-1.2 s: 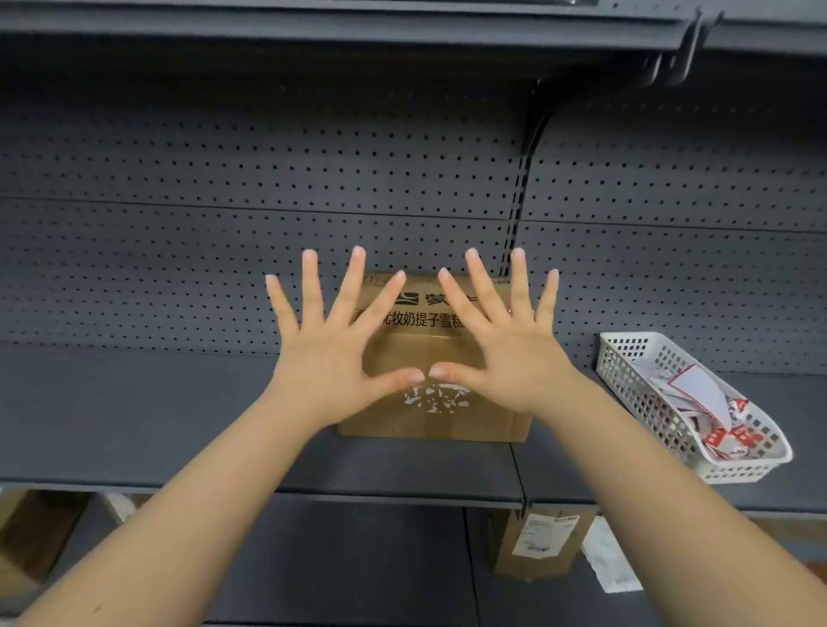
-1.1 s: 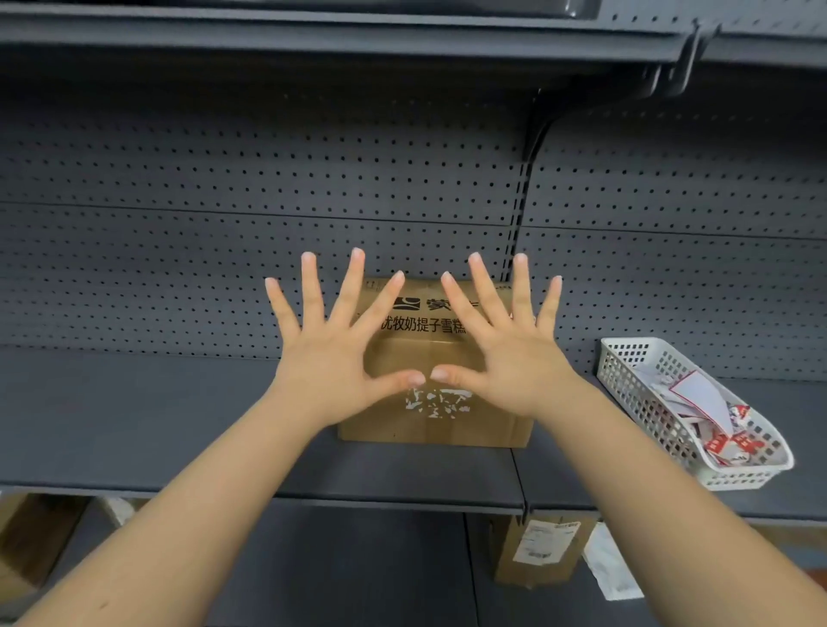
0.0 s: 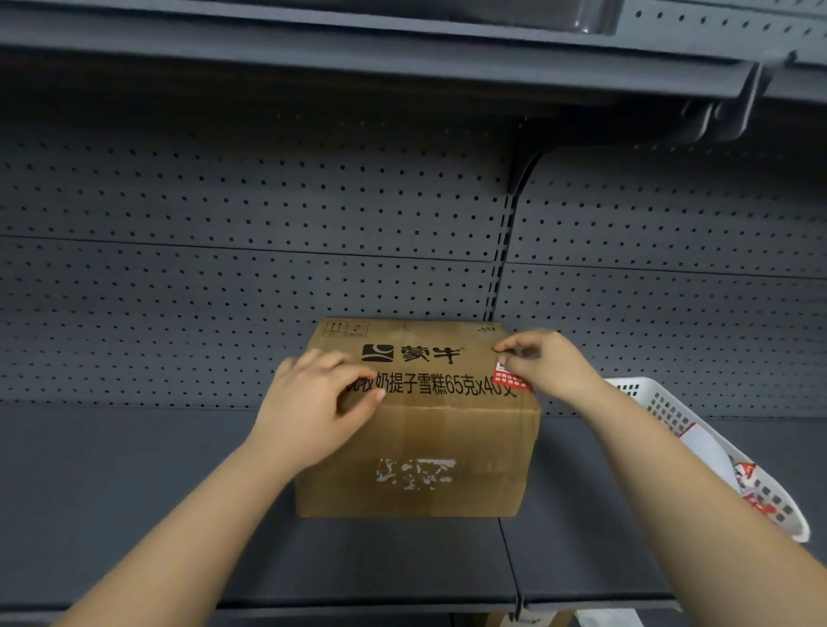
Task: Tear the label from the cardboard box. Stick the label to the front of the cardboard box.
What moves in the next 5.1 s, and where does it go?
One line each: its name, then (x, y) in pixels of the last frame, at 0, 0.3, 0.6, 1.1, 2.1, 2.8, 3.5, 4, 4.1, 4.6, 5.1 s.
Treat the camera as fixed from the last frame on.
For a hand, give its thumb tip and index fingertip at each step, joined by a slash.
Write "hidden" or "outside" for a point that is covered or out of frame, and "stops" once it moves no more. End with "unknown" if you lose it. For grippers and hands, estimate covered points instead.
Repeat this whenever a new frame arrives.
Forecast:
red and white label sticker: (509, 376) (512, 378) (516, 377) (565, 403) (436, 590) (417, 492) (417, 480) (417, 476) stops
left hand: (383, 390)/(377, 375) (380, 389)/(376, 378) (381, 389)/(376, 379) (381, 390)/(377, 379) (430, 555)/(411, 555) (393, 466)/(387, 477) (394, 457)/(376, 478) (398, 526)/(406, 462) (369, 517)/(381, 458) (356, 546)/(371, 483) (349, 564)/(359, 494)
right hand: (499, 359)/(492, 351) (496, 357)/(496, 358) (519, 347)/(510, 353) (567, 374)/(565, 378) (413, 534)/(408, 509) (436, 471)/(443, 472) (437, 461)/(460, 488) (438, 524)/(428, 465) (469, 514)/(453, 459) (489, 524)/(464, 473) (502, 541)/(480, 486)

